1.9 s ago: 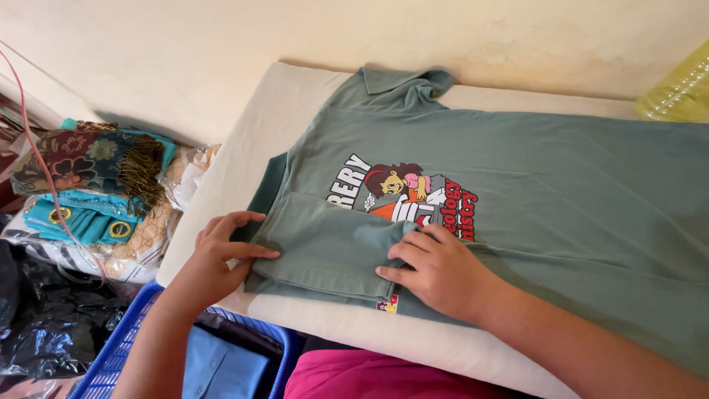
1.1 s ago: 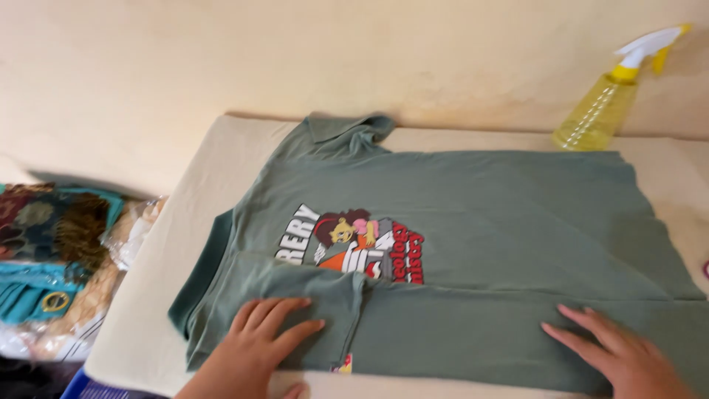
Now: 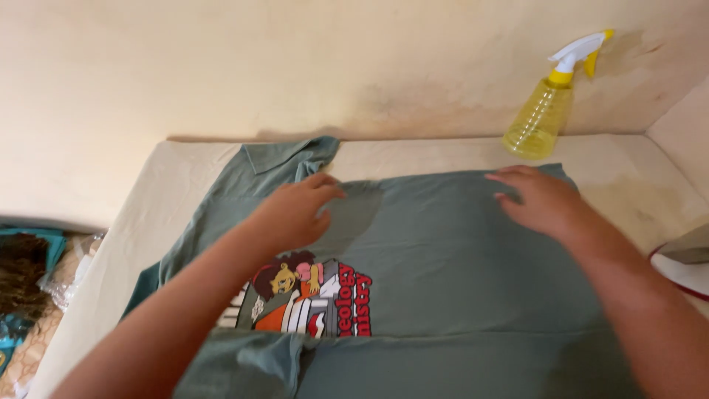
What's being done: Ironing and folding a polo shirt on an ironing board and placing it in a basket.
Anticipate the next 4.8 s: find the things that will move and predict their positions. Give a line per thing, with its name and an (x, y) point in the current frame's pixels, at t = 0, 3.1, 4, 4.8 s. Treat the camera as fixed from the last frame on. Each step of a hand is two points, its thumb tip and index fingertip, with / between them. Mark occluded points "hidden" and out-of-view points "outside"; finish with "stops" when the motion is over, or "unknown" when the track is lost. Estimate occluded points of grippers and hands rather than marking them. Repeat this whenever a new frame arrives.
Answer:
green polo shirt: (404, 283) (371, 327) (358, 343) (335, 350)
left hand: (326, 213)/(344, 196) (81, 385)/(121, 359) outside outside
right hand: (500, 197)/(488, 176) (592, 317)/(587, 301) outside outside

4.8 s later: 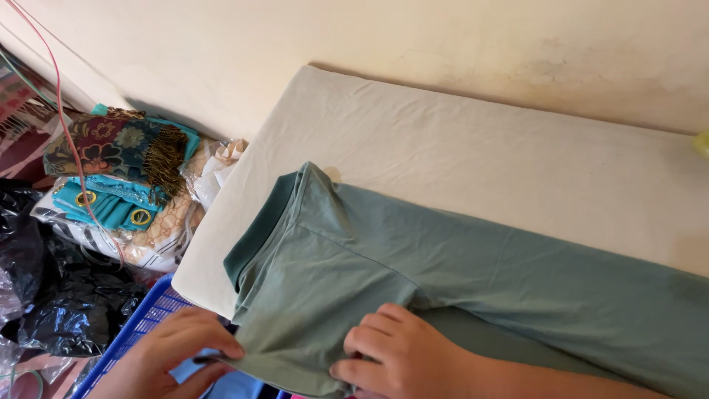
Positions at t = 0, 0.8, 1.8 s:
green polo shirt: (465, 288) (480, 285) (475, 287)
left hand: (230, 366)/(238, 355) (311, 163)/(305, 154) (309, 208)/(295, 165)
right hand: (345, 377)/(337, 370) (355, 381)/(376, 387) (400, 232)/(390, 213)

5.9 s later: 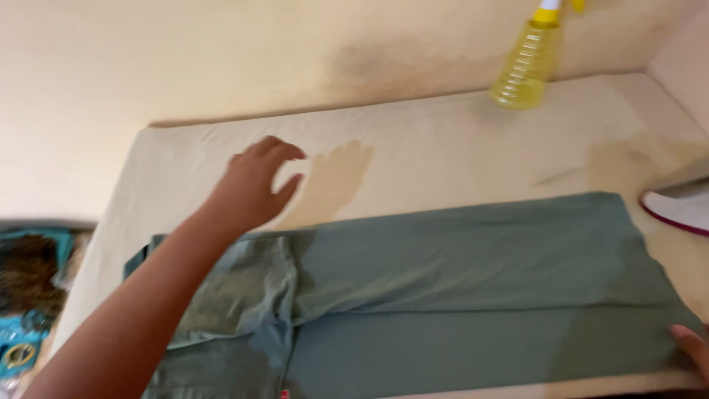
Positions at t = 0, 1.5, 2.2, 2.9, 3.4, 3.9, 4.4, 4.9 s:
green polo shirt: hidden (372, 284) (363, 289) (427, 294) (427, 289) (429, 295) (388, 291) (390, 293)
left hand: (298, 180)/(303, 159) (435, 196)/(455, 202) (462, 199)/(456, 197) outside/(707, 209) (613, 205)/(596, 195) (647, 208)/(635, 201) (483, 201)/(503, 210) (478, 194)/(503, 200)

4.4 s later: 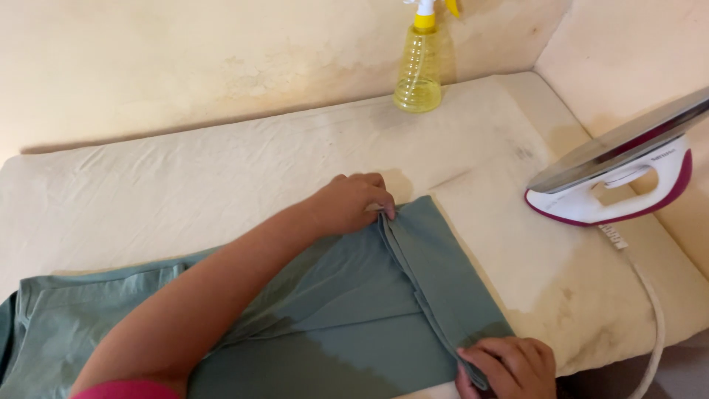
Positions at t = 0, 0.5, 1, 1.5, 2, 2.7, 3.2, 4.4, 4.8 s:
green polo shirt: (277, 316) (277, 319) (277, 316) (280, 315) (258, 274) stops
white and magenta iron: (618, 172) (618, 172) (618, 172) (618, 172) (618, 172) (618, 172) (622, 162) (448, 210) (489, 302)
left hand: (373, 210)/(392, 218) (368, 203)/(391, 208) (397, 216)/(396, 211) (395, 213)/(395, 190) (443, 311)/(428, 233) (414, 353)/(434, 288) (408, 346)/(436, 305) (410, 341)/(424, 337) (407, 324)/(429, 297)
right hand: (464, 358)/(461, 351) (431, 369)/(426, 361) (451, 371)/(447, 361) (479, 389)/(459, 369) (488, 315)/(482, 309) (428, 213)/(425, 179) (640, 183)/(694, 159) (438, 185)/(462, 191) (484, 298)/(510, 303)

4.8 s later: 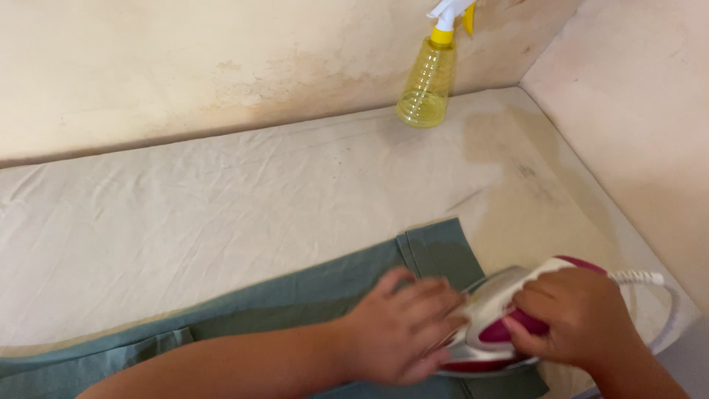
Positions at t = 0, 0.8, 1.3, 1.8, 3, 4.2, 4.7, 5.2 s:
white and magenta iron: (515, 319) (651, 289) (581, 163) (575, 160) (575, 163) (485, 234) (515, 305) (586, 383)
left hand: (444, 354)/(463, 323) (437, 321)/(447, 278) (439, 325)/(449, 283) (439, 327)/(451, 285) (442, 328)/(454, 286) (432, 331)/(446, 318) (415, 266)/(424, 246) (420, 266)/(427, 237)
right hand: (501, 314)/(525, 315) (697, 306)/(689, 279) (631, 176)/(606, 184) (590, 174)/(599, 161) (588, 168)/(569, 184) (471, 205)/(494, 220) (515, 297)/(535, 308) outside

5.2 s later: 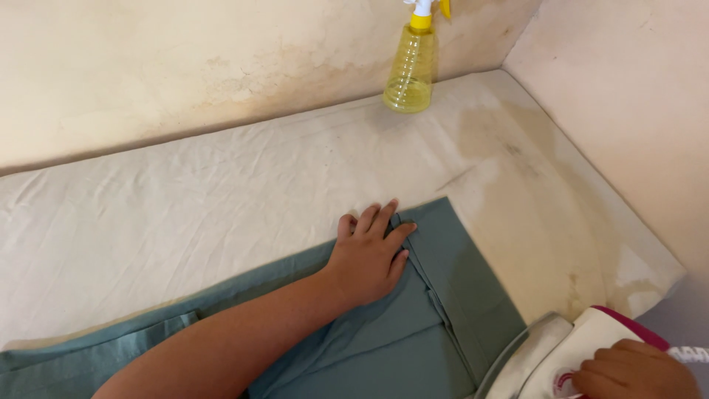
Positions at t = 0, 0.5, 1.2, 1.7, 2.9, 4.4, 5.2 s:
green polo shirt: (294, 327) (294, 327) (294, 327) (298, 338) (237, 358) (260, 284) (259, 274)
white and magenta iron: (571, 360) (597, 159) (530, 125) stops
left hand: (406, 252)/(412, 223) (407, 254)/(412, 223) (405, 250)/(413, 223) (425, 206)/(408, 186) (282, 239)/(285, 209) outside outside
right hand: (582, 386)/(575, 381) (640, 175)/(630, 187) (549, 227)/(550, 228) (499, 324)/(511, 343) (450, 309)/(448, 255) (366, 188)/(372, 155) outside

